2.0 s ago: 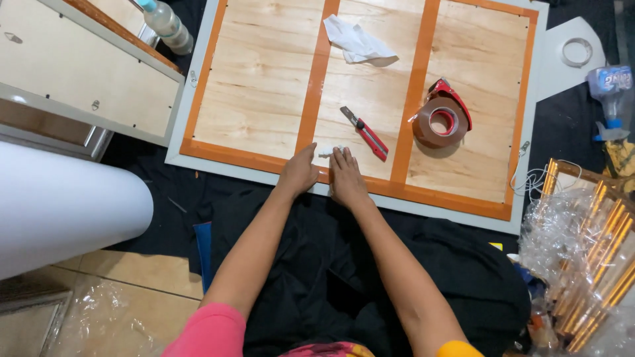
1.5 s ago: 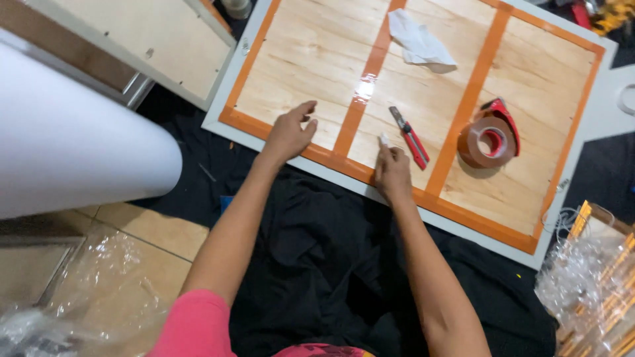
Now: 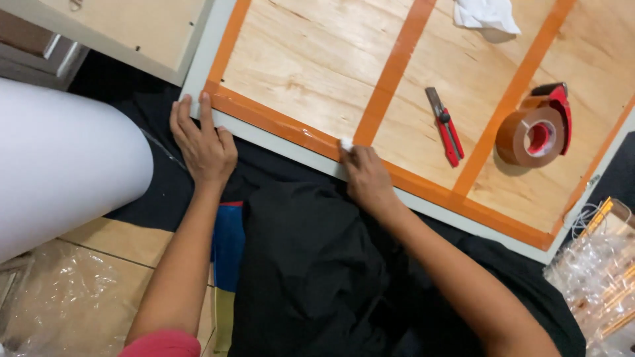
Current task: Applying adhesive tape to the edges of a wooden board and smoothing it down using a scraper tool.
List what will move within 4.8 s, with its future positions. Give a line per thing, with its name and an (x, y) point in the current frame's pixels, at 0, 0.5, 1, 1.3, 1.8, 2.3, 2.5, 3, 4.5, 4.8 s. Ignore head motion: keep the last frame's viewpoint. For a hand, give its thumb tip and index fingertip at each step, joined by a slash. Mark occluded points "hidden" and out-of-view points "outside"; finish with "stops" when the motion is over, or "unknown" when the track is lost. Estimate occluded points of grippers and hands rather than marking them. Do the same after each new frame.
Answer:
small crumpled white tissue wad: (346, 146) (407, 175) (516, 218) (549, 229) (452, 188) (332, 146) (348, 169) (343, 167) (429, 184) (507, 199)
left hand: (219, 128)/(205, 94) (229, 131)/(221, 99) (229, 131)/(215, 98) (198, 122)/(185, 131) (226, 128)/(211, 97) (216, 129)/(195, 95) stops
right hand: (350, 168)/(339, 151) (402, 192)/(402, 183) (513, 237)/(508, 224) (539, 242)/(532, 232) (448, 206)/(444, 193) (339, 163)/(332, 149) (350, 179)/(348, 172) (344, 168)/(344, 165) (423, 193)/(423, 192) (509, 203)/(507, 198)

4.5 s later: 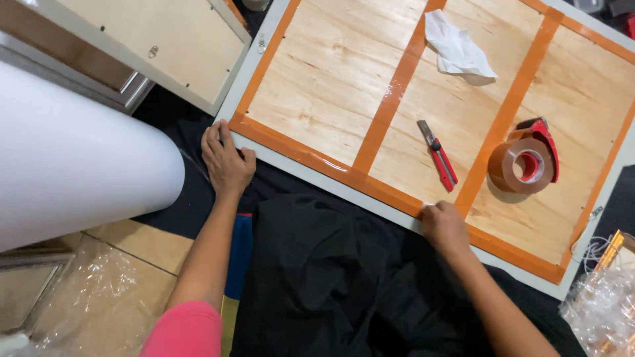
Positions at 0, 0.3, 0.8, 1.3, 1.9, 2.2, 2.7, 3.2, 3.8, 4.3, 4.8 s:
small crumpled white tissue wad: (429, 205) (508, 223) (476, 215) (477, 213) (472, 205) (459, 209) (421, 196) stops
red tape dispenser with brown tape roll: (525, 161) (525, 161) (525, 161) (525, 161) (525, 161) (525, 161) (525, 161) (525, 161) (523, 158) (508, 175) (548, 192)
left hand: (243, 151)/(223, 122) (241, 153)/(226, 124) (310, 153)/(290, 128) (403, 179)/(403, 160) (402, 213)/(408, 147) (400, 214)/(407, 147) (404, 221)/(410, 174) (451, 283)/(429, 281) (472, 263)/(472, 247) (480, 207)/(471, 190) (554, 181)/(530, 167)
right hand: (423, 214)/(424, 214) (510, 226)/(509, 223) (495, 212)/(488, 200) (572, 232)/(570, 225) (483, 222)/(477, 212) (464, 222)/(468, 212) (497, 217)/(497, 194) outside/(634, 326) (543, 171)/(559, 151) (531, 185)/(553, 181) (588, 210)/(604, 201)

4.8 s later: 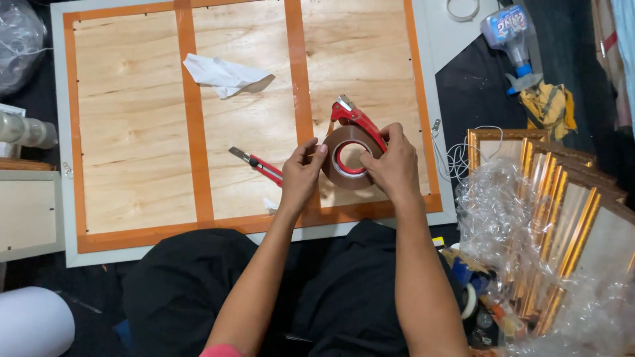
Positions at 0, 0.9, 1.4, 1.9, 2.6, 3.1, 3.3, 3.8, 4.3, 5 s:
red tape dispenser with brown tape roll: (353, 150) (356, 161) (344, 166) (396, 182) (483, 246) (417, 252) (495, 302) (446, 180) (392, 84) (419, 169)
black smartphone: (298, 343) (298, 342) outside hidden hidden hidden hidden hidden hidden hidden
left hand: (327, 148)/(318, 141) (289, 348)/(291, 335) outside outside (304, 256)/(295, 240) (295, 237)/(291, 223) (309, 268)/(298, 247) (343, 286)/(325, 258) (346, 166)/(357, 173) (367, 279)/(371, 271)
right hand: (366, 156)/(380, 138) (367, 171)/(378, 140) (357, 182)/(366, 157) (413, 221)/(436, 182) (500, 306)/(547, 275) (434, 312)/(462, 274) outside/(555, 346) (467, 218)/(482, 186) (390, 90)/(401, 62) (427, 165)/(441, 138)

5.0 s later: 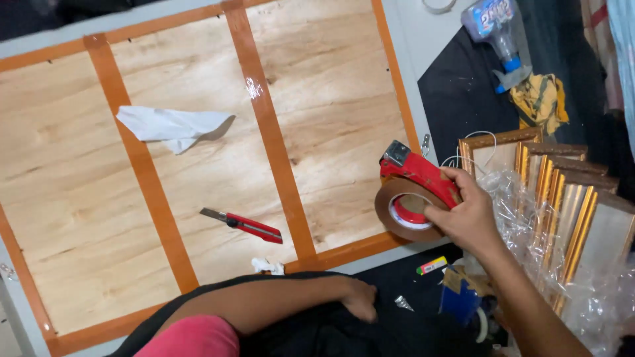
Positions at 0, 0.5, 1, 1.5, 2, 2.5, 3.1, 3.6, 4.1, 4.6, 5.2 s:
red tape dispenser with brown tape roll: (414, 197) (432, 202) (401, 191) (407, 184) (441, 178) (408, 185) (389, 204) (385, 184) (418, 161) (426, 112) (410, 94)
left hand: (374, 317)/(375, 297) (389, 177)/(398, 168) (387, 165)/(374, 164) (362, 143)/(356, 145) (367, 117)/(383, 155) (389, 140)/(381, 142) (368, 173)/(363, 169) (370, 137)/(365, 138) (360, 9)/(350, 12) outside outside
right hand: (427, 210)/(438, 172) (442, 218)/(464, 182) (410, 204)/(425, 171) (418, 193)/(431, 160) (450, 190)/(473, 153) (414, 213)/(434, 176) (393, 229)/(414, 197) (386, 208)/(396, 174) (416, 184)/(425, 144) (418, 135)/(434, 102) (403, 113)/(412, 83)

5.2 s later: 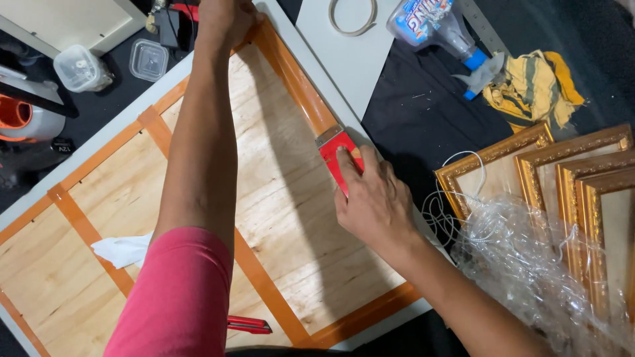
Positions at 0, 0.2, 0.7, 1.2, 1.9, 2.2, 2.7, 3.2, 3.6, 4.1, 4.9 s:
left hand: (259, 17)/(256, 16) (258, 17)/(253, 18) (263, 17)/(255, 16) (265, 19)/(255, 18) (267, 19)/(258, 20) (270, 22)/(236, 4) (269, 9)/(237, 6) (273, 58)/(269, 17) (282, 69)/(272, 19) (283, 70)/(273, 18) (309, 117)/(307, 59)

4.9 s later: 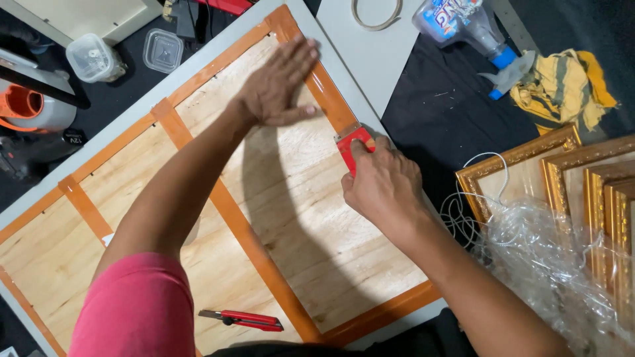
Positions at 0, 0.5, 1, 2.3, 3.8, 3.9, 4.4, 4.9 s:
red tape dispenser with brown tape roll: (357, 153) (362, 145) (445, 284) (466, 334) (468, 327) (469, 327) (469, 322) (469, 319)
left hand: (320, 111)/(319, 50) (341, 174)/(362, 112) (341, 176)/(357, 109) stops
right hand: (353, 177)/(360, 146) (342, 169)/(357, 147) (438, 322)/(440, 267) outside/(466, 322) outside/(462, 312) outside/(461, 312) (466, 356)/(464, 309) (468, 353)/(466, 307)

